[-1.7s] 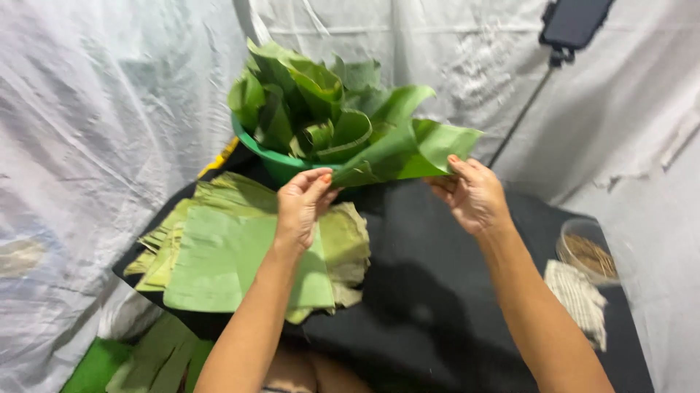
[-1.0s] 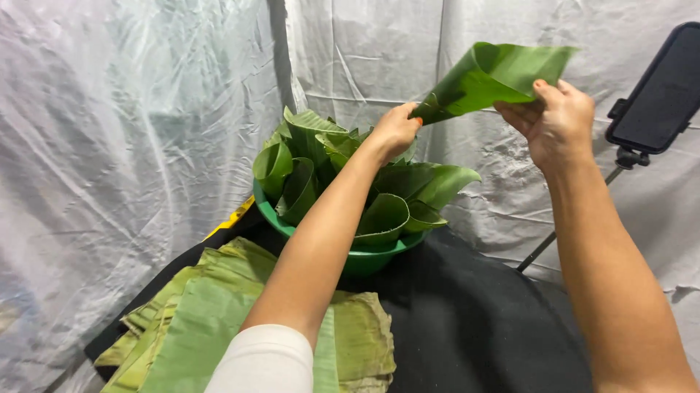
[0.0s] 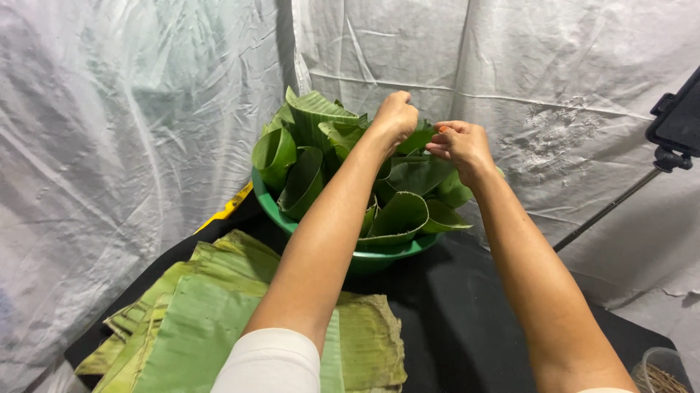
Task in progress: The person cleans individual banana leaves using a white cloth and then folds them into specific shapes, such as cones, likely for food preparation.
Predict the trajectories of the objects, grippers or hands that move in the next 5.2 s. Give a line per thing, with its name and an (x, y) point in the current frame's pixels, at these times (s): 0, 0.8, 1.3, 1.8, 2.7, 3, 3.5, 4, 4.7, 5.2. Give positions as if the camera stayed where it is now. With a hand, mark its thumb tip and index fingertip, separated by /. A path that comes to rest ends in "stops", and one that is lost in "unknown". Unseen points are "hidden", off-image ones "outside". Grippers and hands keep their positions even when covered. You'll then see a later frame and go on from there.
flat rectangular banana leaf: (224, 333) (224, 333) (252, 353) (233, 361) (416, 374) (498, 390) outside (522, 392) (515, 390) outside
white checkered cloth: outside outside outside outside outside outside outside (469, 382) (457, 358) (469, 343)
left hand: (409, 114)/(409, 98) (250, 237)/(259, 222) (184, 328)/(156, 306) (172, 355)/(103, 335) (317, 364)/(329, 326) (401, 379)/(412, 345) (426, 382)/(430, 349) (421, 386)/(423, 352) stops
right hand: (442, 131)/(438, 125) (342, 300)/(339, 275) (326, 351)/(342, 306) (320, 343)/(331, 307) (496, 362)/(499, 333) (569, 392)/(573, 362) outside/(595, 392) outside/(450, 374) (448, 368)/(433, 354) (464, 335)/(471, 326)

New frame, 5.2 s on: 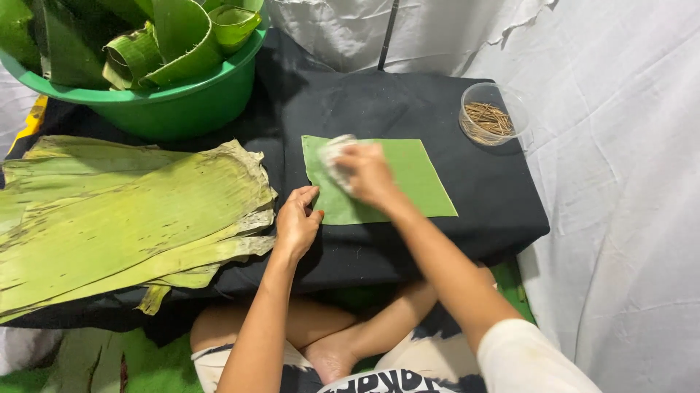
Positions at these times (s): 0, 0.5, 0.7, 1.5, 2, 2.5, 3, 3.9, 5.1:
flat rectangular banana leaf: (392, 178) (371, 183) (381, 180) (367, 183) (374, 168) (385, 178) (365, 185) (390, 179) (372, 185)
white checkered cloth: (341, 160) (397, 151) (322, 168) (415, 180) (365, 192) (331, 168) (412, 160) (345, 179) (430, 153)
right hand: (342, 160)/(351, 153) (406, 163)/(390, 153) (336, 182)/(321, 175) (426, 199)/(404, 186) (375, 212)/(354, 203) (342, 185)/(322, 175) (420, 173)/(403, 168) (350, 198)/(329, 191) (434, 167)/(418, 152)

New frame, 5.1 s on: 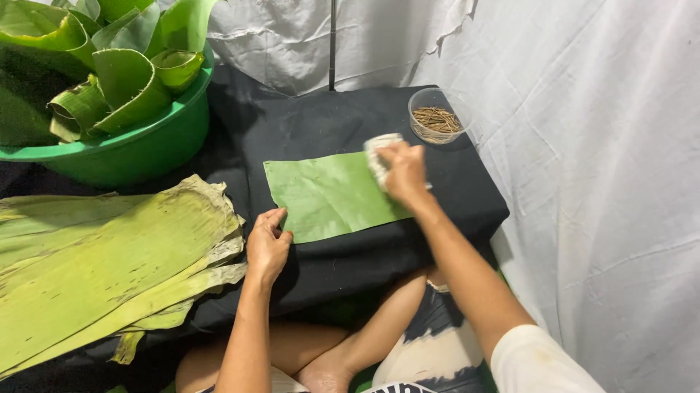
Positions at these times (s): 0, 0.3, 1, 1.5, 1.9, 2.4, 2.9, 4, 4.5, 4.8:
flat rectangular banana leaf: (337, 196) (346, 189) (350, 191) (333, 200) (328, 194) (354, 189) (335, 197) (339, 185) (334, 196) (327, 199)
white checkered cloth: (385, 158) (315, 209) (287, 186) (375, 166) (349, 204) (311, 197) (383, 166) (334, 196) (365, 178) (367, 195)
right hand: (393, 171)/(375, 159) (333, 228)/(308, 222) (294, 201)/(281, 195) (388, 175)/(367, 168) (358, 227)/(342, 214) (329, 214)/(303, 209) (385, 178)/(369, 171) (341, 215)/(329, 209) (382, 187)/(360, 177) (404, 180)/(391, 170)

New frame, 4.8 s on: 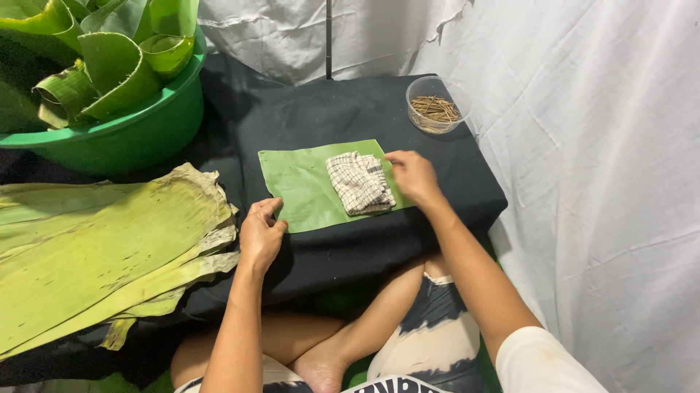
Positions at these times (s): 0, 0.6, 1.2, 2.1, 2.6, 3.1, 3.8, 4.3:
flat rectangular banana leaf: (319, 188) (321, 186) (323, 184) (349, 185) (321, 187) (352, 186) (322, 188) (336, 188)
white checkered cloth: (360, 182) (360, 182) (360, 182) (319, 159) (356, 172) (319, 184) (359, 165) (285, 166)
left hand: (285, 226)/(280, 203) (286, 227)/(282, 202) (312, 204)/(307, 182) (334, 180)/(329, 160) (372, 204)/(375, 166) (335, 214)/(333, 181) (375, 190)/(374, 167) (302, 182)/(300, 163)

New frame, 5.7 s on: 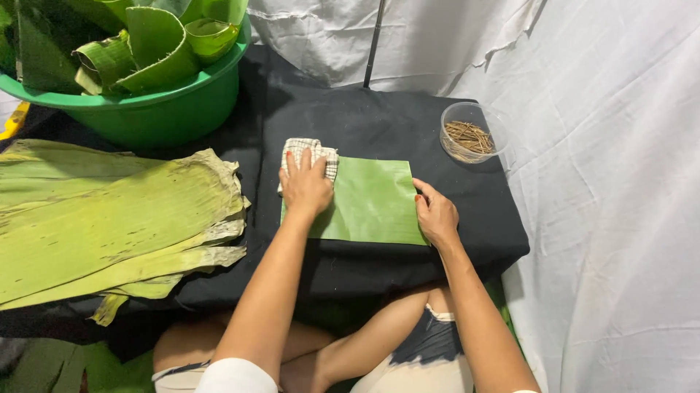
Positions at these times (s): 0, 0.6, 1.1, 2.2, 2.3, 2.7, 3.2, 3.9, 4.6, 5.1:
flat rectangular banana leaf: (352, 199) (352, 201) (329, 198) (353, 197) (357, 193) (347, 201) (349, 202) (350, 205) (347, 207) (351, 168)
white checkered cloth: (310, 163) (312, 175) (357, 195) (329, 213) (332, 207) (403, 199) (458, 207) stops
left hand: (322, 180)/(323, 160) (325, 195)/(328, 173) (372, 218)/(377, 195) (288, 204)/(276, 177) (288, 204)/(287, 186) (285, 205)/(296, 201) (287, 204)/(291, 186) (291, 209)/(293, 188) (286, 206)/(293, 182) (284, 176)/(270, 142)
right hand: (419, 201)/(412, 181) (420, 201)/(413, 183) (419, 200)/(412, 181) (332, 213)/(332, 195) (314, 224)/(317, 198) (403, 219)/(388, 200) (420, 190)/(414, 177) (391, 194)/(406, 176) (404, 187)/(408, 170) (423, 162)/(427, 147)

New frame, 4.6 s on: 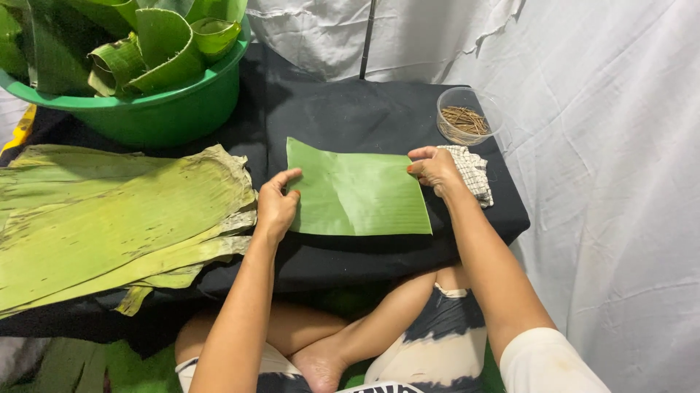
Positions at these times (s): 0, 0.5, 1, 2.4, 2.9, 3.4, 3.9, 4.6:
flat rectangular banana leaf: (355, 193) (358, 155) (369, 150) (357, 174) (350, 180) (350, 179) (359, 176) (358, 177)
white checkered cloth: (468, 175) (468, 175) (468, 175) (410, 165) (351, 151) (349, 132) (406, 134) (395, 151)
left hand: (297, 195)/(303, 172) (294, 166)/(278, 134) (306, 151)/(308, 138) (300, 184)/(303, 168) stops
right hand: (408, 171)/(411, 155) (426, 144)/(429, 130) (443, 149)/(443, 135) (413, 187)/(400, 173) (357, 176)/(342, 165) (358, 158)/(342, 147) (410, 155)/(399, 145) (399, 174)/(384, 162)

